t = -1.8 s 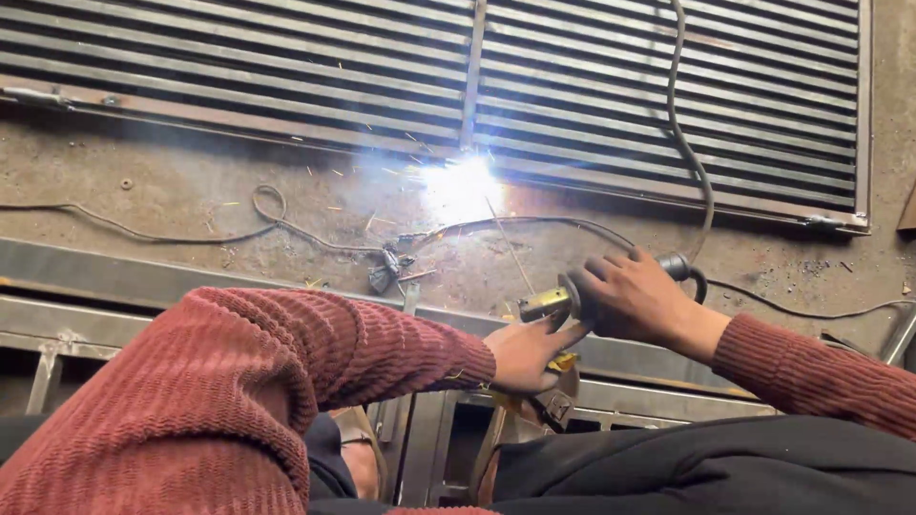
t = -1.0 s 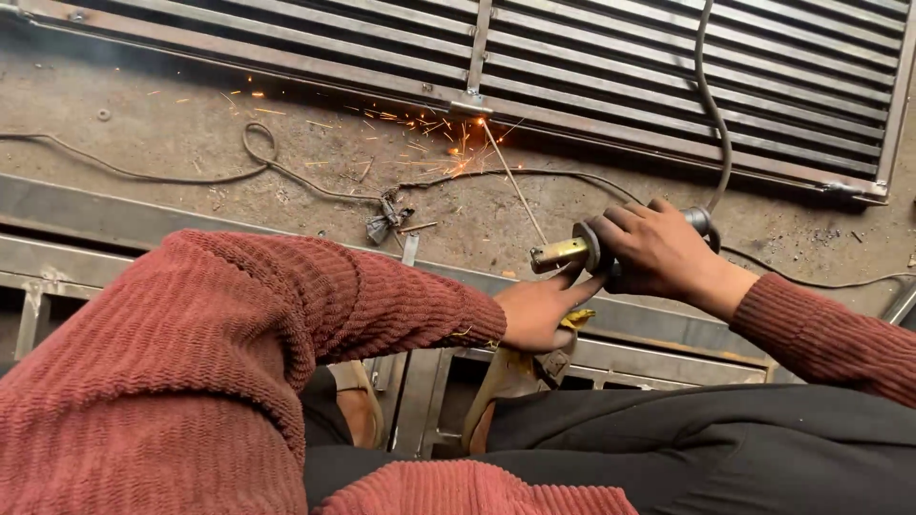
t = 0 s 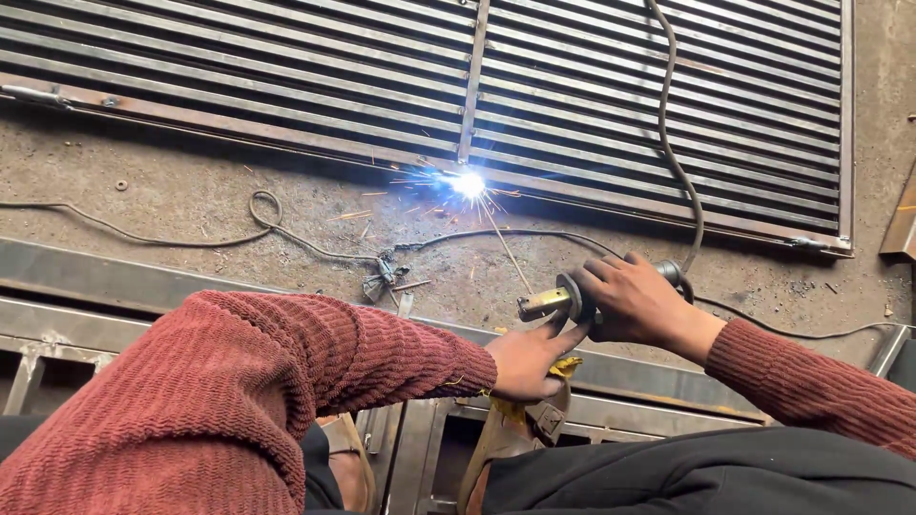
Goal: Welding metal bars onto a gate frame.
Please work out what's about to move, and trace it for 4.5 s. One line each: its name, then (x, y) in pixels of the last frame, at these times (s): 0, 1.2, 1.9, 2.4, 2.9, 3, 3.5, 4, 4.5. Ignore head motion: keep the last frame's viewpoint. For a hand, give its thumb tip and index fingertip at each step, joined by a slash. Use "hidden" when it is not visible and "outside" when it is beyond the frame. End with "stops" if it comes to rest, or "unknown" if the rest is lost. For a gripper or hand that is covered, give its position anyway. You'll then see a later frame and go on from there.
black welding electrode holder: (601, 293) (604, 296) (603, 296) (604, 296) (604, 295) (602, 297) (677, 209) (649, 243) (756, 252)
yellow cloth: (564, 368) (566, 371) (564, 371) (566, 373) (568, 372) (565, 379) (543, 387) (536, 383) (544, 355)
left hand: (556, 385)/(586, 319) (558, 390)/(586, 325) (560, 391)/(587, 324) (559, 392)/(589, 324) (558, 393)/(590, 325) (559, 400)/(597, 331) (539, 405)/(544, 382) (533, 401)/(542, 370) (550, 368)/(553, 347)
right hand: (595, 335)/(566, 269) (597, 339)/(568, 275) (594, 339)/(567, 278) (594, 340)/(568, 277) (594, 333)/(575, 275) (602, 316)/(584, 276) (648, 252)/(668, 200) (605, 263)/(662, 232) (736, 267)/(772, 253)

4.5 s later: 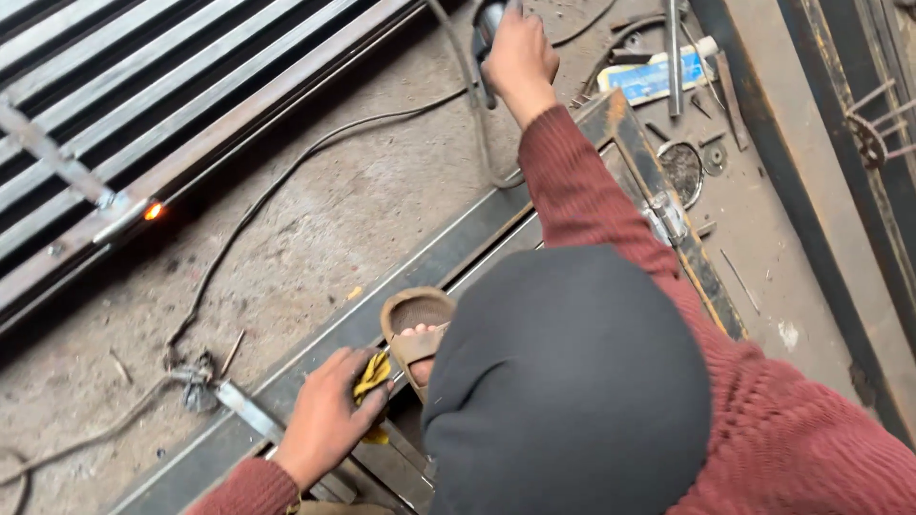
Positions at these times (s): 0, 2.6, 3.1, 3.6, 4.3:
black welding electrode holder: (491, 31) (498, 47) (498, 47) (498, 47) (570, 44)
yellow cloth: (372, 376) (119, 121) outside outside outside
thin bent metal rod: hidden hidden hidden outside (40, 269)
left hand: (385, 387)/(377, 354) (217, 183)/(208, 178) unknown
right hand: (492, 53)/(512, 6) (637, 82)/(639, 80) outside outside (573, 85)/(597, 59)

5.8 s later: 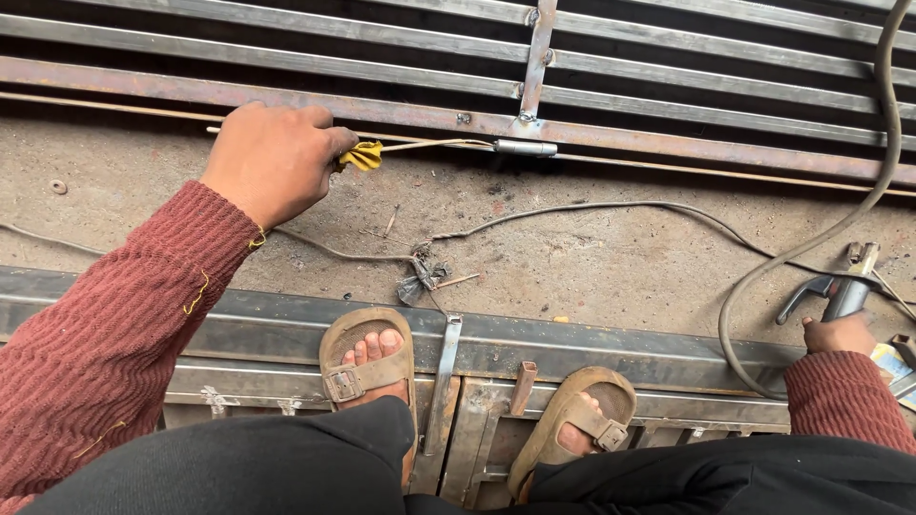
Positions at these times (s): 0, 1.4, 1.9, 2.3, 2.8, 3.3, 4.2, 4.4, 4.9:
black welding electrode holder: (847, 296) hidden hidden hidden (893, 267) (911, 300) (882, 262) (880, 260) (864, 314)
yellow cloth: (362, 154) (389, 148) (422, 174) (380, 198) (372, 213) (373, 222) (376, 211) (376, 211) (370, 206)
thin bent metal rod: (429, 143) (442, 160) (466, 162) (449, 167) (435, 181) (428, 191) (434, 182) stops
left hand: (326, 152)/(346, 143) (391, 191)/(382, 107) (394, 198)/(394, 183) (329, 231)/(340, 206) (344, 231)/(337, 228) (342, 237)/(341, 230) (340, 225)/(340, 217) (339, 224)/(341, 218) (326, 221)/(329, 211)

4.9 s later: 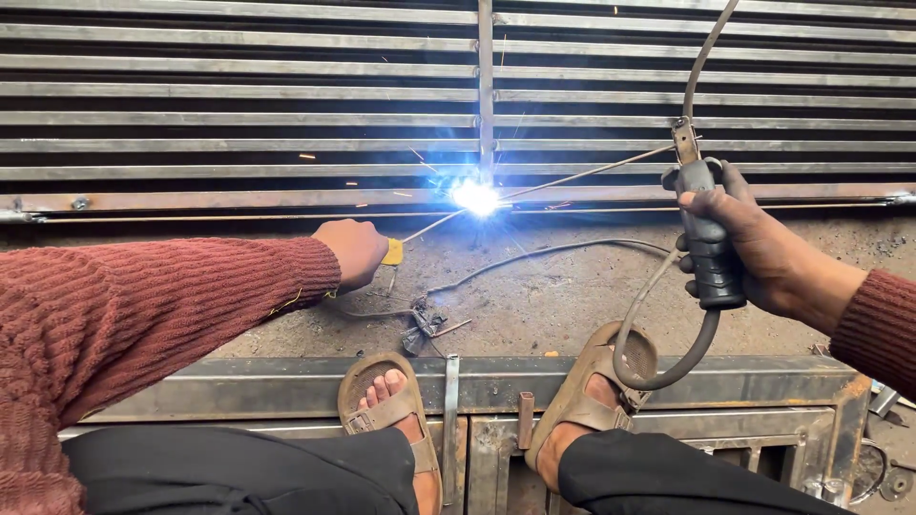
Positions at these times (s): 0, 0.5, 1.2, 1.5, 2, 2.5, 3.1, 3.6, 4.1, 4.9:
black welding electrode holder: (706, 222) (699, 238) (691, 249) (690, 248) (688, 243) (686, 255) (682, 258) (681, 260) (677, 264) (671, 274)
right hand: (685, 203)/(697, 173) (680, 214)/(687, 206) (669, 225)/(698, 195) (668, 225)/(694, 196) (669, 225)/(683, 206) (667, 236)/(680, 207) (660, 238)/(683, 204) (662, 242)/(684, 205) (657, 246)/(669, 218) (656, 257)/(668, 230)

